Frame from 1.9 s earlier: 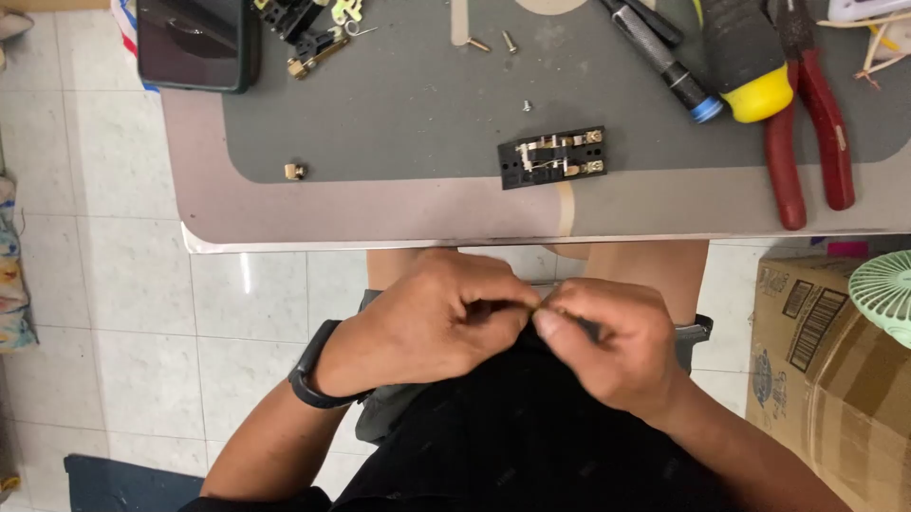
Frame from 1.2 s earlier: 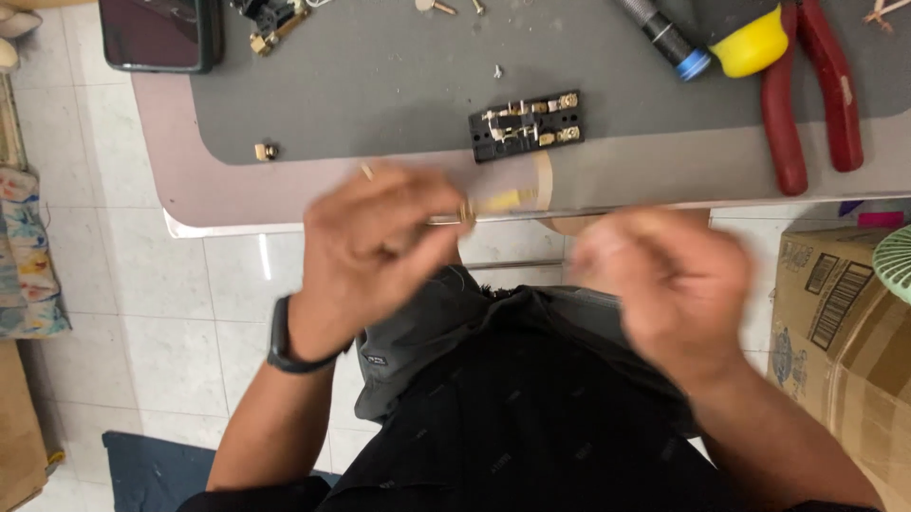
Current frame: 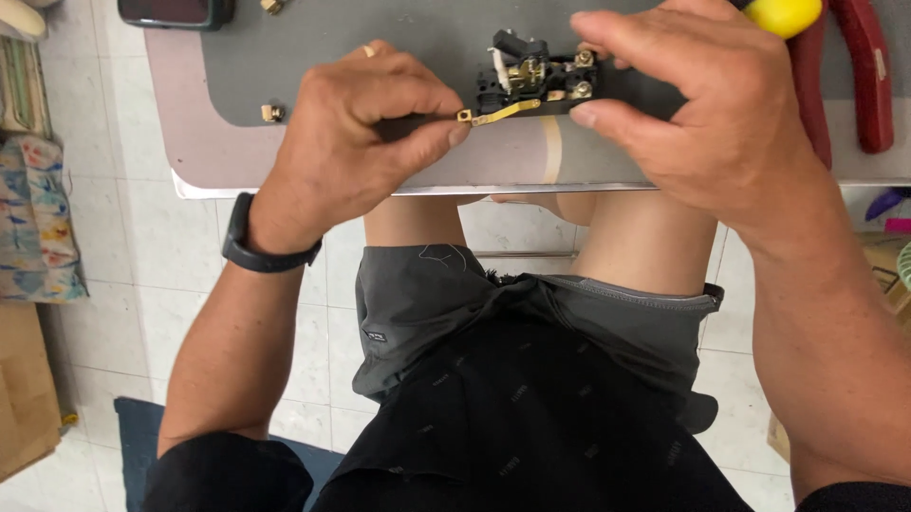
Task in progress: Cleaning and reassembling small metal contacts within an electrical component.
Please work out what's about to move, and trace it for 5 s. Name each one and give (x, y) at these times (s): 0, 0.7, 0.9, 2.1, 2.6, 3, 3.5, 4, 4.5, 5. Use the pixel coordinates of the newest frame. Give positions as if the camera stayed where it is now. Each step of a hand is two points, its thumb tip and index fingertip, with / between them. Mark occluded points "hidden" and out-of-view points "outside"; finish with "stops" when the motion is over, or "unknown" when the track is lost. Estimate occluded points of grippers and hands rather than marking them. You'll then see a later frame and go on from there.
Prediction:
brass contact strip: (500, 112) (498, 110) (499, 112) (511, 136) (521, 222) (512, 223) (500, 176) (497, 146) (502, 134) (503, 135)
black switch base with metal contacts: (535, 82) (534, 93) (530, 96) (525, 107) (517, 109) (517, 109) (517, 109) (525, 112) stops
left hand: (471, 123)/(458, 128) (459, 111)/(450, 123) (460, 117)/(456, 123) (472, 137)/(473, 131) (485, 225)/(492, 231) (494, 236)/(502, 211) (467, 188)/(470, 154) (468, 152)/(472, 138) (468, 143)/(471, 130) (470, 146)/(476, 144)
right hand: (572, 104)/(583, 27) (588, 101)/(574, 19) (580, 110)/(571, 13) (568, 116)/(575, 32) (535, 216)/(547, 193) (546, 213)/(537, 243) (597, 137)/(625, 75) (573, 111)/(554, 49) (573, 128)/(564, 36) (575, 127)/(565, 28)

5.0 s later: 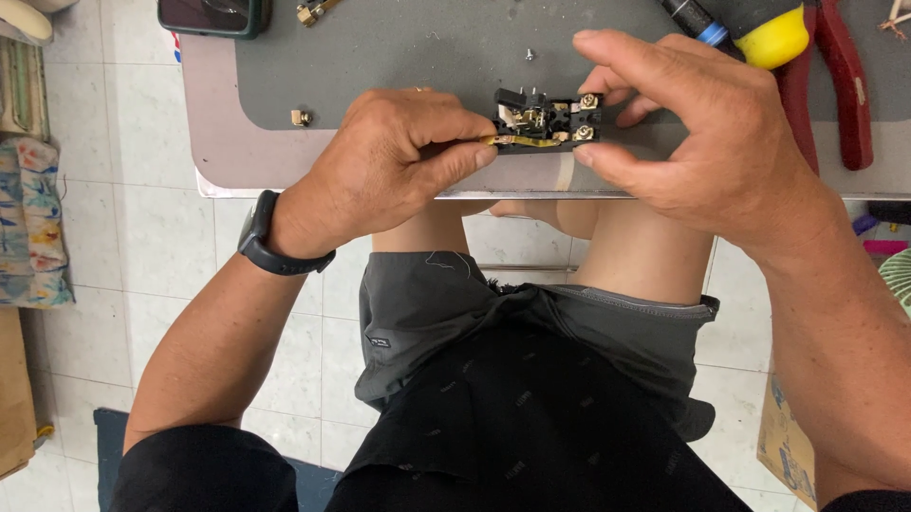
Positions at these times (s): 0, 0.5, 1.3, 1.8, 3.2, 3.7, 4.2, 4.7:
brass contact strip: (524, 141) (511, 144) (508, 145) (522, 149) (530, 164) (532, 180) (531, 189) (533, 191)
black switch base with metal contacts: (547, 121) (541, 124) (537, 128) (537, 132) (538, 140) stops
left hand: (493, 150)/(497, 148) (476, 150)/(481, 161) (476, 154)/(466, 163) (489, 155)/(478, 171) (498, 171)/(480, 176) (508, 190)/(504, 175) (513, 201)/(505, 171) (512, 203)/(510, 176)
right hand: (587, 136)/(584, 46) (584, 140)/(580, 51) (585, 147)/(587, 46) (583, 145)/(577, 49) (560, 149)/(573, 138) (549, 168)/(575, 162) (564, 185)/(573, 191) (561, 184)/(573, 193)

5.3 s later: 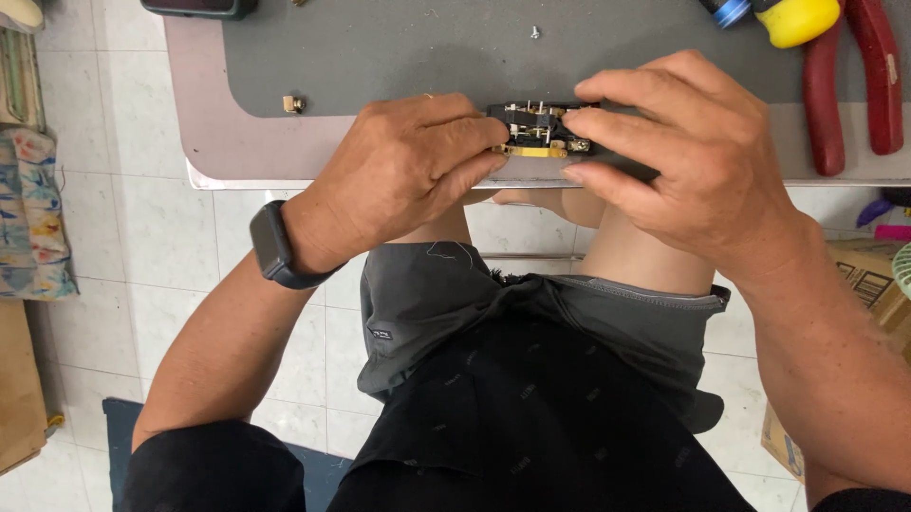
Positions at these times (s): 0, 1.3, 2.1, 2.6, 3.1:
brass contact strip: (532, 151) (536, 133) (530, 131) (522, 140) (534, 144)
black switch base with metal contacts: (542, 128) (543, 110) (541, 108) (541, 109) (551, 107)
left hand: (500, 152)/(500, 140) (505, 126)/(508, 110) (507, 120)/(506, 108) (501, 138)/(493, 144) (506, 133)/(469, 147)
right hand: (554, 148)/(576, 122) (570, 119)/(563, 78) (555, 116)/(561, 81) (573, 105)/(565, 79) (581, 97)/(605, 100)

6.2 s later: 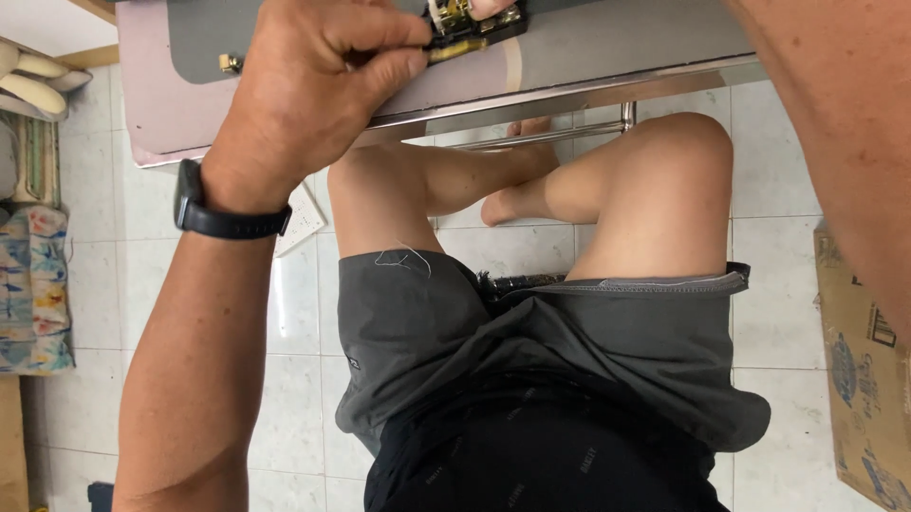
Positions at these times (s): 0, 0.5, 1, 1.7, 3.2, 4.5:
brass contact strip: (453, 50) (458, 38) (431, 74) (412, 88) (486, 45) (486, 47)
black switch base with metal contacts: hidden hidden hidden (543, 9) (486, 20) (483, 23)
left hand: (422, 51)/(428, 56) (423, 46)/(434, 41) (419, 72)/(432, 59) (424, 86)/(389, 93) (433, 46)/(456, 46) (438, 55)/(466, 46)

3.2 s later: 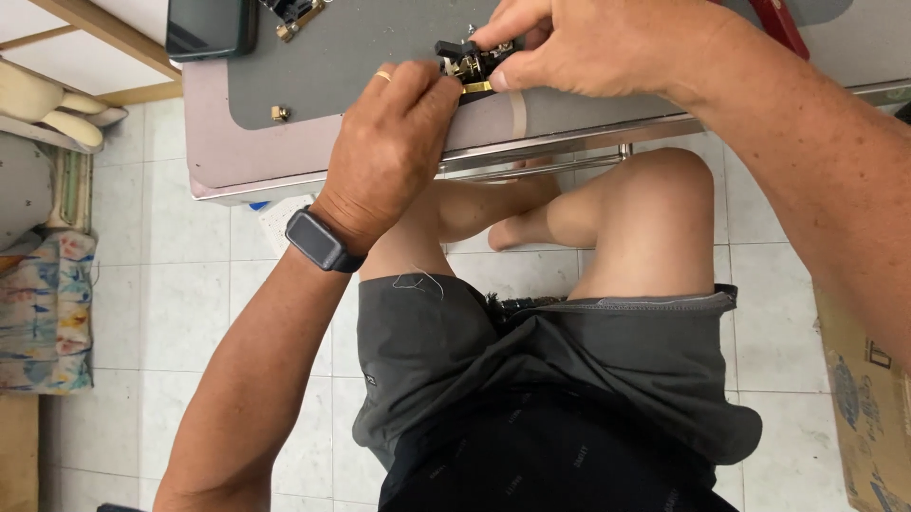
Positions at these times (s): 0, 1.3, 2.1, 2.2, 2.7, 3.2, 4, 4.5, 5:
brass contact strip: (474, 87) (474, 88) (466, 78) (464, 77) (458, 73) (458, 72) (467, 66) (473, 101) (473, 101)
left hand: (431, 87)/(450, 87) (436, 94)/(459, 86) (443, 81)/(457, 64) (442, 81)/(447, 66) (465, 81)/(433, 29) (462, 79)/(446, 29) (455, 24)/(460, 32) (454, 24)/(457, 46) (453, 32)/(464, 20)
right hand: (500, 73)/(473, 49) (487, 88)/(469, 60) (490, 81)/(479, 52) (492, 81)/(480, 50) (490, 77)/(483, 36) (486, 57)/(480, 53) (490, 50)/(463, 39) (491, 59)/(472, 52) (486, 64)/(504, 57)

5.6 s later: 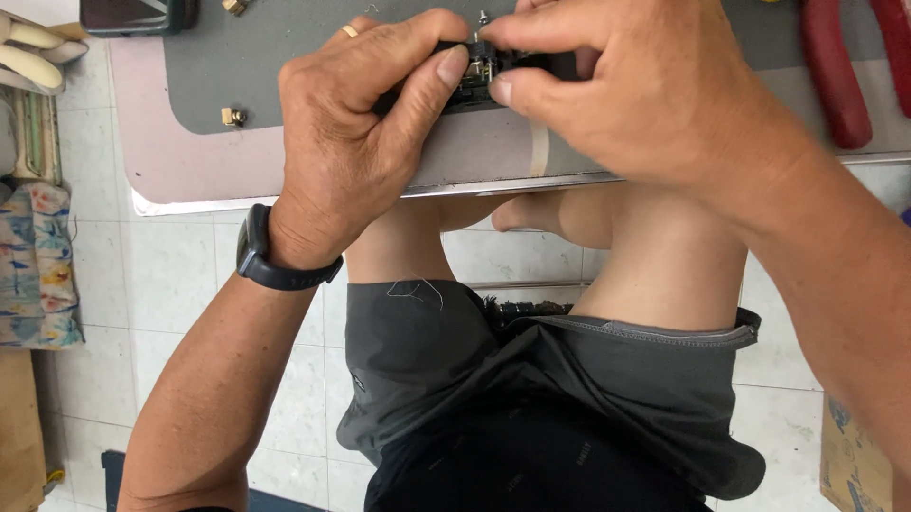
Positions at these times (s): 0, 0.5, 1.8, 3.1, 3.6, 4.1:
black switch base with metal contacts: (483, 74) (486, 70) (479, 72) hidden hidden (713, 55)
left hand: (459, 48)/(469, 57) (462, 50)/(476, 32) (446, 64)/(448, 43) (301, 269)/(314, 268) (371, 235)/(354, 214) (348, 269)/(349, 283)
right hand: (512, 74)/(484, 57) (511, 68)/(485, 46) (509, 78)/(492, 39) unknown

